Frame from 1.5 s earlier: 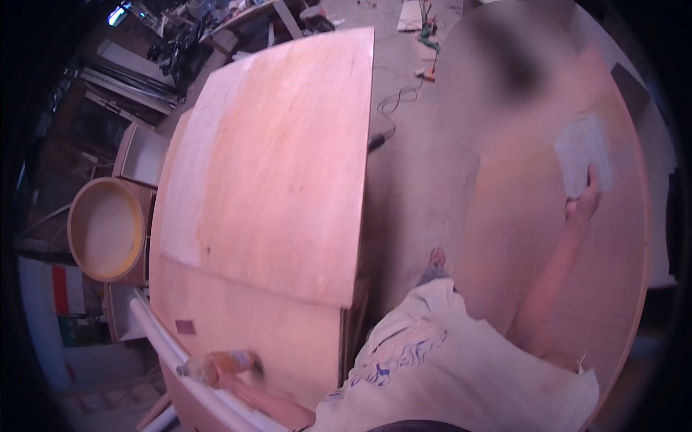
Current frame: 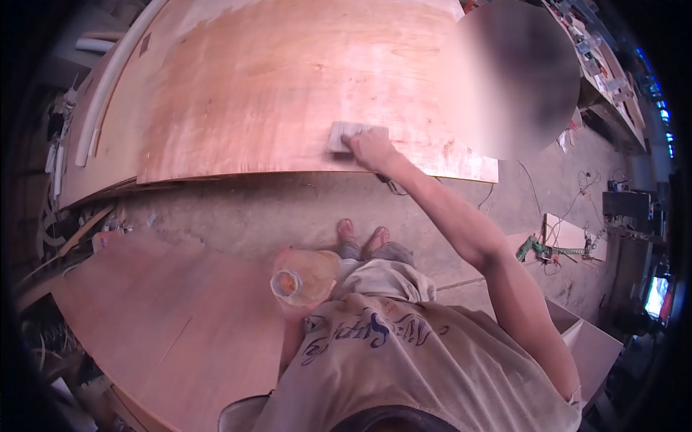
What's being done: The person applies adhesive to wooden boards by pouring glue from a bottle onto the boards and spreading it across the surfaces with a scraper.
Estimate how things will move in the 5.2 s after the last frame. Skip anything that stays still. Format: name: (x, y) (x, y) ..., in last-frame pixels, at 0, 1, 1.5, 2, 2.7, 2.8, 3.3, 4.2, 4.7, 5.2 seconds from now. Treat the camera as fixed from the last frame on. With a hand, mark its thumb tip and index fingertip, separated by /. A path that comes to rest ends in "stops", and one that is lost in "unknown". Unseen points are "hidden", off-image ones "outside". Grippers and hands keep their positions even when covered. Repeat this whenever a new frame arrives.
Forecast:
clear plastic bottle of yellow glue: (307, 276) (307, 291) (294, 290) (514, 170) (517, 35) (512, 18) outside outside outside outside
flat grey rectangular scraper: (353, 138) (383, 114) (387, 201) (574, 130) (568, 36) (569, 32) outside outside outside outside
left hand: (333, 287)/(302, 257) (327, 295)/(301, 271) (317, 284)/(278, 260) (522, 192)/(497, 152) (527, 45)/(507, 29) (523, 29)/(504, 14) outside outside outside outside
right hand: (360, 149)/(350, 141) (398, 126)/(384, 117) (406, 193)/(399, 183) (583, 138)/(574, 130) (576, 41)/(570, 38) (575, 36)/(568, 34) outside outside outside outside

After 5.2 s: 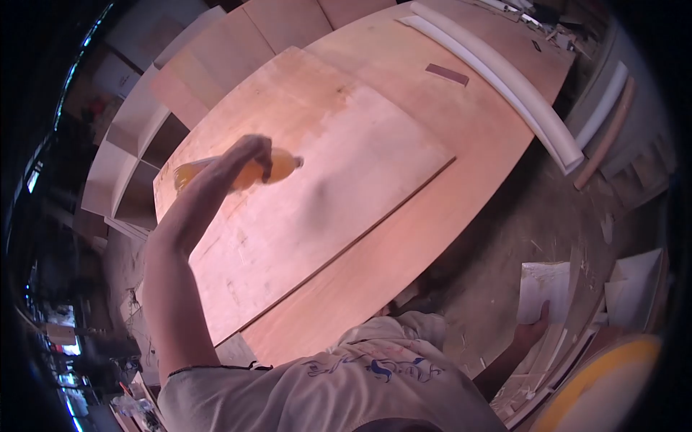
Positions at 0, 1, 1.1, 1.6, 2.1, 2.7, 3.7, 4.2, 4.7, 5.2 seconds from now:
clear plastic bottle of yellow glue: (240, 171) (200, 236) (209, 238) (171, 280) (278, 102) (463, 66) (451, 68) stops
flat grey rectangular scraper: (544, 293) (248, 126) (230, 153) (339, 94) (504, 134) (588, 137) (335, 135) (336, 84) (328, 93) (406, 133)
left hand: (264, 177)/(259, 161) (213, 235)/(192, 220) (219, 236)/(199, 224) (169, 266)/(152, 268) (289, 103)/(260, 96) (468, 74)/(449, 62) (436, 348)/(435, 351) (418, 342)/(418, 342) (421, 339)/(421, 341) (391, 333)/(387, 332)
right hand: (549, 301)/(546, 293) (255, 126)/(255, 120) (234, 140)/(233, 136) (348, 102)/(349, 98) (520, 140)/(515, 136) (593, 143)/(590, 138) (349, 134)/(343, 142) (352, 76)/(339, 80) (335, 85)/(330, 89) (426, 122)/(407, 133)

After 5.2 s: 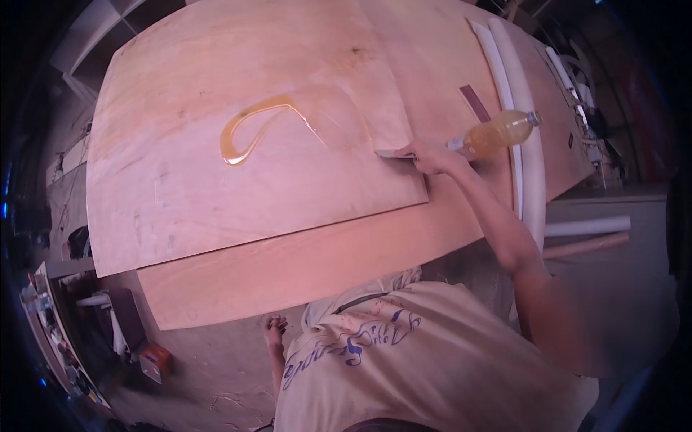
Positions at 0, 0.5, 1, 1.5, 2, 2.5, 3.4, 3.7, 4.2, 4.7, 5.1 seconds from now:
flat grey rectangular scraper: (396, 153) (428, 146) (356, 40) (382, 84) (420, 184) (375, 80) (434, 86) (433, 55) (335, 61) (398, 173) (404, 200)
left hand: (277, 319)/(274, 314) (285, 320)/(286, 319) (286, 339)/(287, 339) (283, 320)/(282, 320) (276, 315)/(276, 313) (285, 320)/(285, 318) (277, 325)/(277, 323) (278, 329)/(277, 326) (289, 341)/(283, 338) (270, 325)/(274, 325) (247, 320)/(250, 318)
right hand: (425, 158)/(397, 153) (442, 157)/(443, 144) (369, 33)/(358, 32) (403, 83)/(383, 83) (449, 188)/(426, 181) (398, 82)/(387, 74) (496, 105)/(453, 67) (472, 60)/(432, 36) (325, 67)/(329, 65) (399, 182)/(400, 180) (420, 205)/(410, 193)

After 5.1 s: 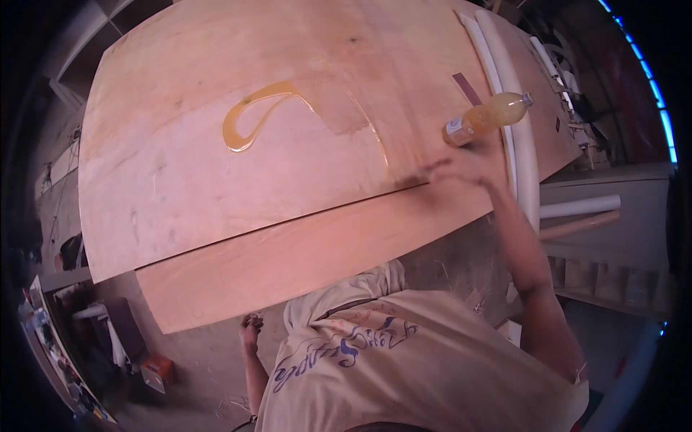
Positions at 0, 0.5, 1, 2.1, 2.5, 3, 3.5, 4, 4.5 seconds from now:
flat grey rectangular scraper: (416, 175) (332, 56) (349, 107) (289, 55) (315, 114) (355, 229) (259, 84) (269, 102) (323, 205)
left hand: (254, 315)/(256, 313) (288, 345)/(291, 343) (277, 336)/(277, 334) (253, 343)/(253, 341) (249, 330)/(250, 328) (211, 321)/(213, 318) (231, 348)/(231, 347) (233, 340)/(234, 339) (191, 328)/(194, 329)
right hand: (433, 178)/(421, 168) (316, 60)/(323, 62) (351, 113)/(353, 116) (278, 60)/(284, 57) (314, 119)/(319, 122) (365, 219)/(364, 207) (251, 76)/(257, 69) (268, 114)/(272, 100) (322, 226)/(326, 205)

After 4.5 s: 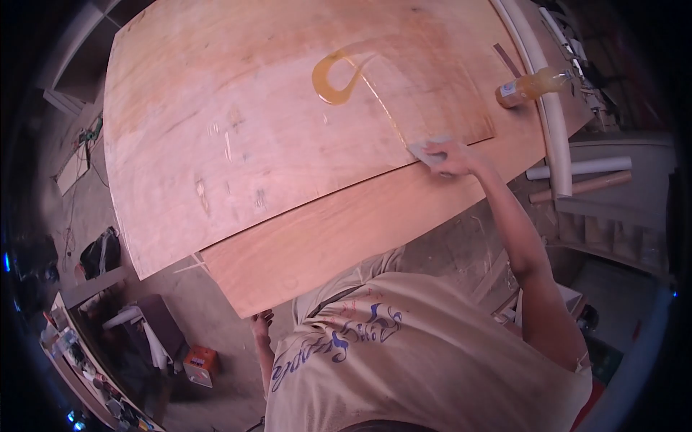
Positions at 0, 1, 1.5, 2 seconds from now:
flat grey rectangular scraper: (430, 152) (317, 46) (408, 175) (293, 47)
left hand: (262, 308)/(264, 308) (287, 320)/(288, 319) (255, 312)/(256, 310) (247, 326)/(249, 326)
right hand: (435, 171)/(429, 153) (322, 56)/(323, 56) (414, 188)/(412, 172) (301, 60)/(302, 54)

